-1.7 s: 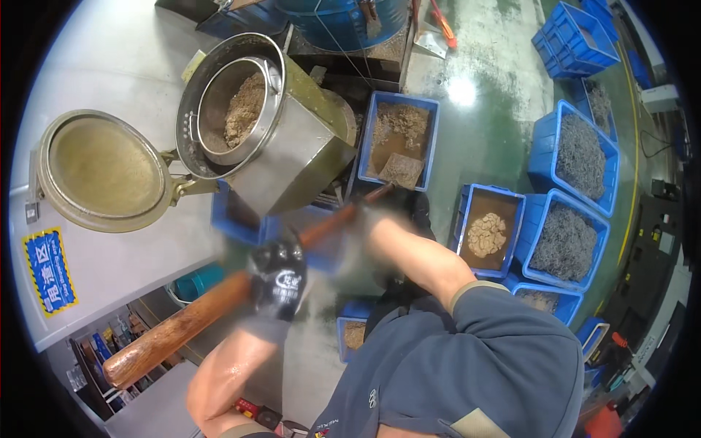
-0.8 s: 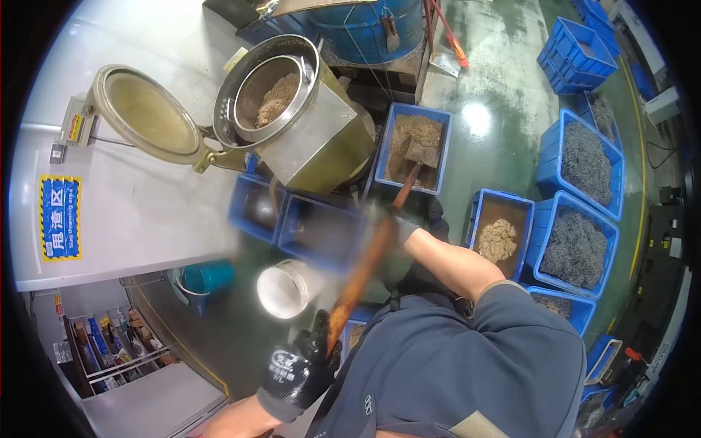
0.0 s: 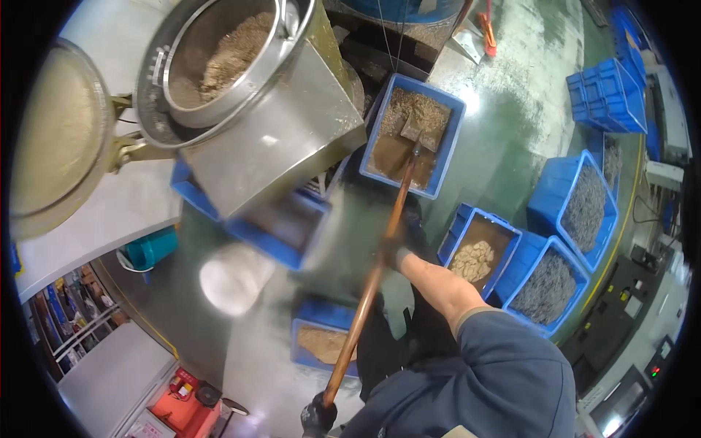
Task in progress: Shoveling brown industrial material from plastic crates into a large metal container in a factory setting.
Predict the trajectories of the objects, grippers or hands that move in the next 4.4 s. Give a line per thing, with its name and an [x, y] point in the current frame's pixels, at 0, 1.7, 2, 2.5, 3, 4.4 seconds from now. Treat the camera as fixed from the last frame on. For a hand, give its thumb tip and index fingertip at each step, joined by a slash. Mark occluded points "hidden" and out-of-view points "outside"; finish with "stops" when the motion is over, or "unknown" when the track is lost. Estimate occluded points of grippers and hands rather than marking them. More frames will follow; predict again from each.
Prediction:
long wooden-handled shovel: [383, 257] [327, 334] [320, 361] [300, 387] [256, 411] [248, 309]
left hand: [330, 403]/[326, 398] outside/[252, 435] outside outside outside [318, 432]/[317, 429]
right hand: [375, 237]/[374, 239] [343, 264]/[340, 267] [338, 278]/[336, 281] [321, 280]/[324, 284] [267, 272]/[272, 279] [207, 234]/[212, 241]

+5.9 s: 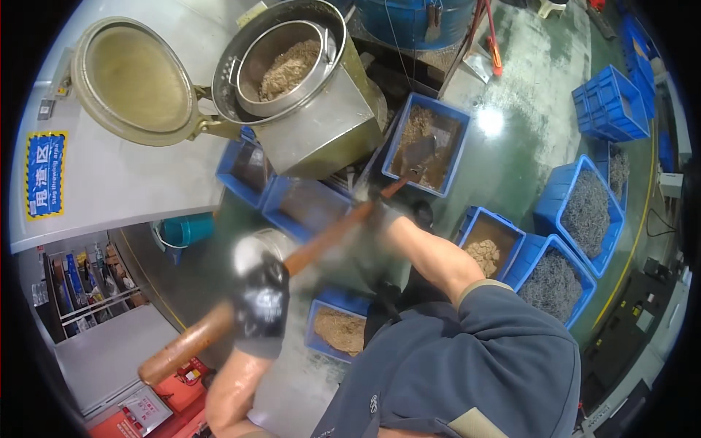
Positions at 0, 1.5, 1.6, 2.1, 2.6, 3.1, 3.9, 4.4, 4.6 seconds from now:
long wooden-handled shovel: [340, 228] [383, 223] [396, 216] [387, 226] [364, 267] [338, 301] [241, 277] [280, 243] [292, 251]
left hand: [268, 279]/[268, 258] [317, 375]/[326, 380] [340, 356]/[341, 359] [334, 354]/[330, 349] [295, 381]/[291, 373] [268, 416]/[259, 405] [257, 425]/[246, 416] [309, 385]/[303, 383] [325, 377]/[319, 376]
right hand: [367, 193]/[359, 201] [387, 188]/[387, 193] [398, 181]/[400, 184] [393, 190]/[394, 193] [375, 223]/[375, 227] [351, 243]/[352, 248] [233, 218]/[237, 222] [259, 201]/[265, 208] [271, 214]/[273, 219]

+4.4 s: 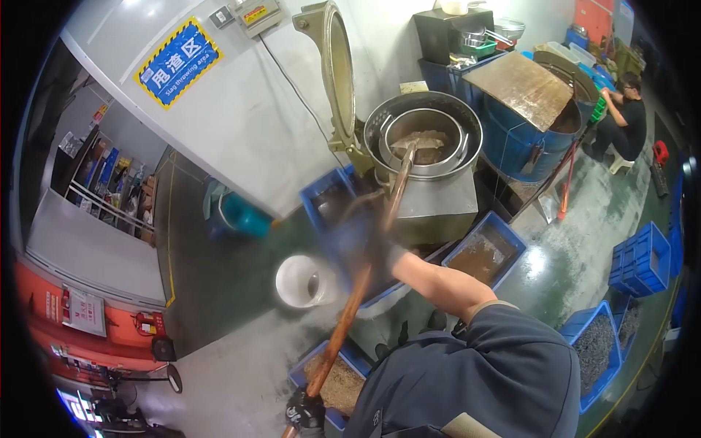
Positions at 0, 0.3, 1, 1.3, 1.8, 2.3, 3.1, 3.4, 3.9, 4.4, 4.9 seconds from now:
long wooden-handled shovel: [367, 268] [367, 281] [371, 294] [365, 295] [368, 302] [401, 320] [469, 295] [477, 298] [438, 323] [460, 282] [435, 305]
left hand: [314, 398]/[308, 394] [327, 400]/[321, 397] [329, 391]/[326, 390] [327, 395]/[323, 393] [330, 388]/[327, 388] [326, 383]/[322, 382] [412, 359]/[399, 357] [421, 367]/[412, 367] [370, 388]/[353, 388] [404, 345]/[393, 346] [393, 376]/[381, 382]
right hand: [361, 231]/[364, 238] [363, 245]/[364, 249] [374, 252]/[374, 254] [355, 268]/[354, 269] [368, 260]/[366, 264] [412, 293]/[408, 294] [474, 280]/[474, 280] [480, 279]/[478, 282] [436, 311]/[437, 313] [466, 259]/[463, 264] [434, 291]/[435, 295]

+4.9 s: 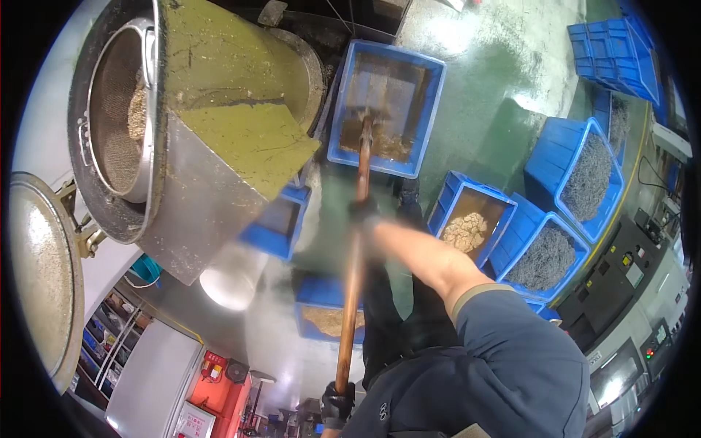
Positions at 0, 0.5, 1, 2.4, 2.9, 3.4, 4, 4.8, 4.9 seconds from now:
long wooden-handled shovel: [356, 246] [385, 210] [384, 236] [366, 205] [383, 256] [395, 240] [371, 263] [275, 394] [265, 391]
left hand: [353, 385]/[348, 392] [364, 355]/[357, 362] [359, 372]/[351, 377] [357, 345]/[351, 351] [383, 393]/[379, 397] [374, 371]/[367, 375] [356, 331]/[341, 316] [289, 377]/[285, 373] [278, 374]/[274, 370]
right hand: [348, 211]/[354, 210] [372, 165]/[375, 166] [382, 179]/[388, 182] [349, 174]/[355, 173] [364, 240]/[372, 237] [381, 204]/[384, 206] [364, 230]/[365, 229] [232, 225]/[217, 213] [168, 242]/[156, 228]

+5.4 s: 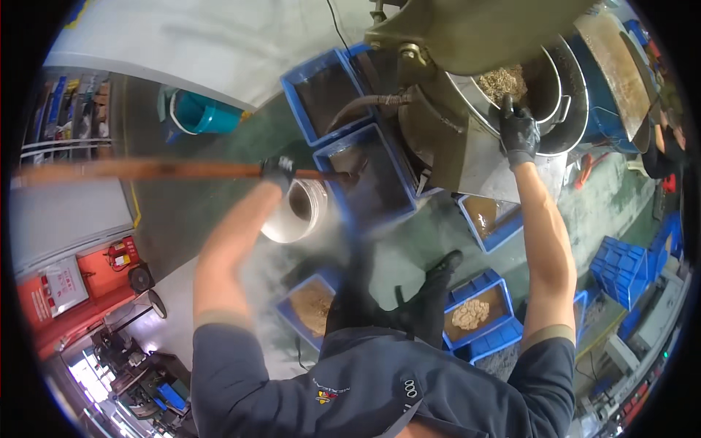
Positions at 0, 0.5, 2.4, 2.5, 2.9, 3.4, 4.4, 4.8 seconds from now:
long wooden-handled shovel: [235, 171] [292, 79] [365, 106] [365, 106] hidden hidden hidden hidden
small wooden-handled brush: [605, 152] [605, 152] [605, 152] [605, 152] [603, 154] [608, 153] [578, 241] [537, 249]
left hand: [302, 168]/[301, 170] [321, 113]/[322, 111] [528, 126]/[532, 124] [542, 123]/[533, 117] [527, 118]/[514, 114] [532, 120]/[516, 114] [570, 243]/[571, 226] [521, 252]/[527, 247]
right hand: [515, 107]/[520, 118] [516, 143]/[526, 132] [570, 320]/[568, 319] [586, 280]/[585, 276] [599, 146]/[602, 141] [605, 143]/[604, 145] [578, 255]/[577, 255] [543, 256]/[542, 252]

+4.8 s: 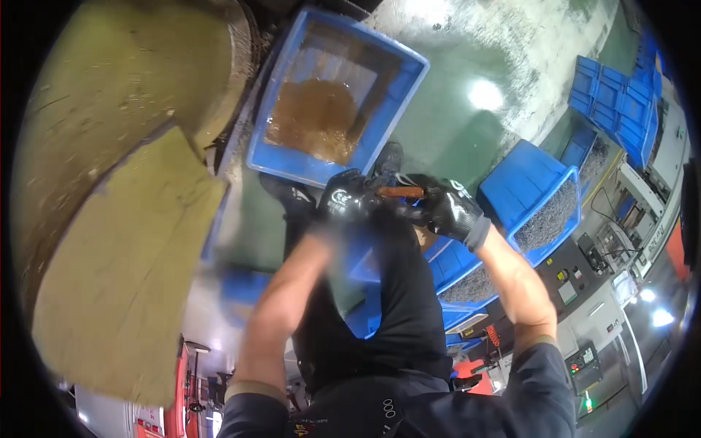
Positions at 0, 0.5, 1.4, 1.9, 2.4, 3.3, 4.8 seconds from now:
small wooden-handled brush: [392, 192] [380, 70] [351, 118] [376, 84] [362, 55] hidden hidden
left hand: [369, 197]/[379, 181] [373, 193]/[370, 178] [381, 197]/[378, 185] stops
right hand: [414, 201]/[412, 187] [408, 69]/[408, 68] [373, 125]/[374, 122] [394, 86]/[393, 77] [382, 46]/[391, 44] [323, 25]/[330, 24] [328, 69]/[326, 66]

